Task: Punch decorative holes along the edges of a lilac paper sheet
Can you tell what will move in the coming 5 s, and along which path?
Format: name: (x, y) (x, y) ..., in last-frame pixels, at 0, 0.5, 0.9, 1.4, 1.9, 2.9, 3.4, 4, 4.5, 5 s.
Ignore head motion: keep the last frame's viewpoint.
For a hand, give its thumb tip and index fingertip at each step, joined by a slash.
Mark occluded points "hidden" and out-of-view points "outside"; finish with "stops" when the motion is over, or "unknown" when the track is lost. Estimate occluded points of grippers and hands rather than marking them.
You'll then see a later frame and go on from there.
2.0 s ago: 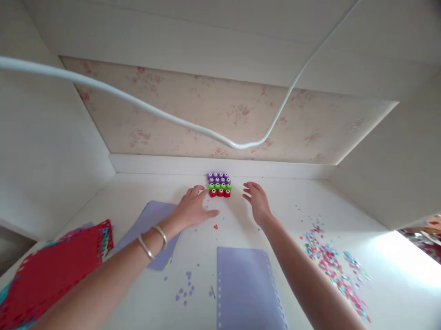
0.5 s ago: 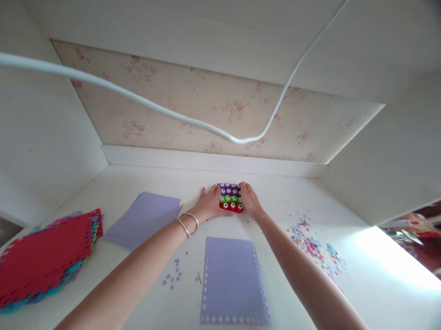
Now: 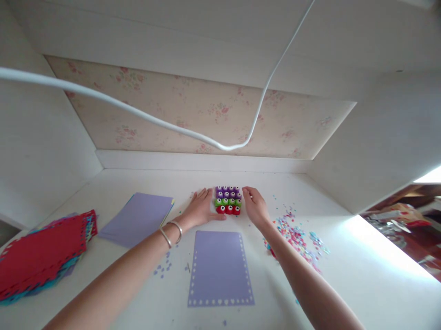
lilac paper sheet with punched edges: (220, 264) (221, 266) (204, 279) (193, 284) (188, 286) (191, 283) (192, 285) (188, 290) (190, 292) (196, 267)
small red craft punch: (236, 210) (237, 209) (244, 209) (232, 221) (230, 224) (236, 220) (232, 224) (228, 231) (214, 257) (218, 240)
left hand: (225, 217)/(216, 191) (196, 276)/(197, 257) (172, 261)/(189, 251) (181, 262)/(189, 244) (183, 262)/(175, 253) (181, 259)/(184, 262) (186, 261)/(181, 244) (180, 267)/(180, 238) (185, 266)/(189, 240) (181, 250)/(174, 228)
right hand: (244, 191)/(240, 190) (238, 214)/(235, 208) (242, 214)/(246, 209) (235, 221)/(231, 215) (237, 222)/(230, 218) (242, 218)/(234, 218) (237, 226)/(230, 220) (233, 229)/(224, 228) (215, 267)/(210, 262) (217, 248)/(216, 246)

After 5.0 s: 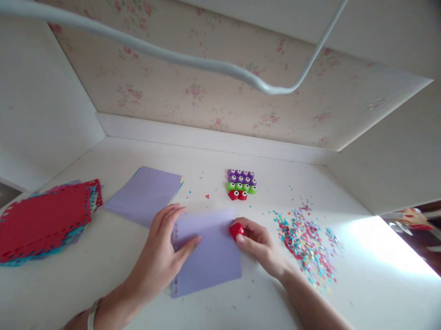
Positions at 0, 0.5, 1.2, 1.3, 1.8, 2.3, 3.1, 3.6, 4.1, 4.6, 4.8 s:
lilac paper sheet with punched edges: (206, 249) (216, 230) (205, 213) (202, 211) (203, 211) (204, 211) (208, 216) (208, 218) stops
small red craft punch: (237, 231) (249, 219) (248, 216) (247, 217) (242, 226) (244, 225) (244, 233) (245, 237) (246, 238) (244, 240) (242, 238)
left hand: (194, 235)/(186, 211) (207, 247)/(206, 233) (196, 228)/(194, 235) (195, 227)/(192, 233) (195, 227)/(192, 233) (194, 227)/(191, 236) (194, 231)/(191, 242) (193, 231)/(188, 245) (194, 231)/(188, 246) (195, 234)/(190, 251) (195, 236)/(191, 249)
right hand: (236, 239)/(232, 235) (254, 220)/(243, 216) (252, 213)/(244, 214) (251, 214)/(244, 216) (245, 217)/(239, 219) (244, 229)/(238, 220) (246, 234)/(243, 241) (246, 243)/(244, 247) (245, 250)/(247, 250) (242, 251)/(247, 252) (239, 251)/(242, 245)

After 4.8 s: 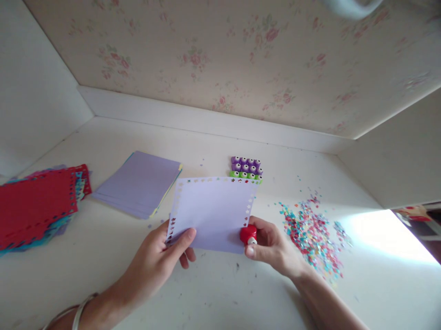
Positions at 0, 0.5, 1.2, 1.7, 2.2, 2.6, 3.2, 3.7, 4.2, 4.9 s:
lilac paper sheet with punched edges: (211, 214) (210, 217) (210, 218) (211, 222) (210, 220) (210, 221) (208, 217) (211, 219) (210, 219) (201, 208)
small red craft punch: (248, 236) (247, 233) (247, 232) (248, 233) (247, 233) (248, 234) (245, 232) (248, 231) (249, 229) (278, 201)
left hand: (193, 232)/(189, 245) (196, 234)/(193, 250) (198, 235)/(193, 253) (200, 235)/(193, 261) (200, 235)/(192, 260) (199, 236)/(192, 264) (195, 231)/(189, 253) (198, 234)/(190, 258) (196, 236)/(194, 254) (191, 225)/(188, 233)
right hand: (245, 251)/(247, 242) (245, 242)/(249, 242) (243, 241)/(250, 242) (244, 238)/(246, 241) (243, 240)/(244, 239) (242, 239)/(245, 241) (242, 241)/(244, 239) (245, 236)/(244, 237) (243, 241)/(249, 244) (277, 201)/(269, 195)

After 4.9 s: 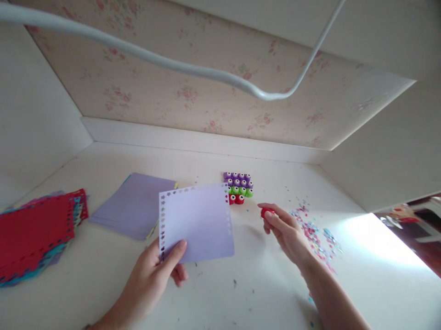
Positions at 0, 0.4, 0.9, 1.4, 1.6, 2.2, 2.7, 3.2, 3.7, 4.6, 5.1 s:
small red craft punch: (267, 213) (272, 203) stops
small red craft punch: (240, 199) (240, 199) (240, 199) (240, 204) (239, 226) (233, 236) (231, 238) (231, 239) (232, 244) stops
left hand: (186, 241)/(183, 251) (188, 245)/(186, 246) (182, 246)/(170, 222) (192, 261)/(199, 242) (184, 261)/(200, 250) (178, 262)/(202, 256) (176, 265)/(203, 263) (172, 267)/(203, 264) (188, 269)/(201, 265) (187, 271)/(211, 263) (186, 273)/(210, 267)
right hand: (264, 212)/(258, 207) (269, 205)/(270, 200) (266, 204)/(263, 197) (245, 209)/(241, 205) (245, 227)/(244, 223) (241, 240)/(234, 235) (238, 243)/(232, 238) (238, 242)/(233, 239) (238, 244)/(234, 242) stops

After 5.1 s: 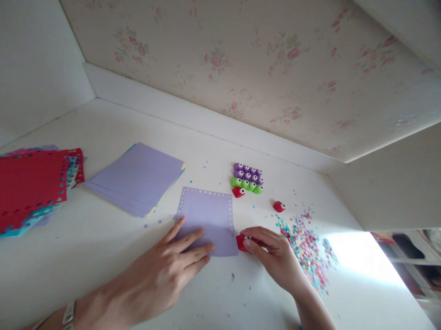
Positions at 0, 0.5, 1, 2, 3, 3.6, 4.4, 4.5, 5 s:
small red craft punch: (242, 242) (239, 246) (238, 249) (238, 249) (238, 248) (239, 253) (273, 218) stops
small red craft punch: (238, 192) (238, 192) (238, 192) (238, 192) (238, 192) (238, 192) (238, 192) (238, 192) (245, 203)
left hand: (187, 261)/(214, 259) (199, 266)/(217, 262) (213, 277)/(221, 256) (214, 273)/(219, 256) (229, 255)/(234, 245) (220, 253)/(225, 243) (220, 256)/(225, 241) stops
right hand: (245, 240)/(239, 239) (242, 248)/(234, 244) (239, 248)/(259, 264) (231, 249)/(256, 265) (235, 250)/(259, 263) (241, 258)/(259, 266) (278, 221)/(270, 207) (270, 213)/(264, 197) (251, 206)/(247, 200)

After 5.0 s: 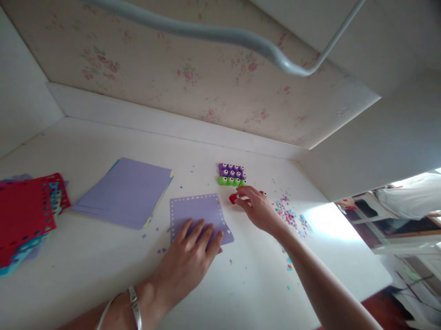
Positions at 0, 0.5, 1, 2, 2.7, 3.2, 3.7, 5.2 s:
small red craft punch: (234, 198) (244, 233) (240, 239) (237, 241) (238, 240) (239, 240) (237, 243) (234, 250)
left hand: (218, 248)/(222, 234) (214, 249)/(223, 236) (220, 255)/(227, 239) (220, 259)/(227, 242) (218, 256)/(227, 242) (217, 257)/(227, 244) (217, 258)/(228, 243) (224, 257)/(226, 241)
right hand: (238, 199)/(234, 195) (248, 233)/(243, 227) (245, 243)/(237, 233) (242, 243)/(233, 238) (241, 243)/(235, 238) (241, 241)/(235, 236) (241, 247)/(233, 240) (232, 248)/(256, 264)

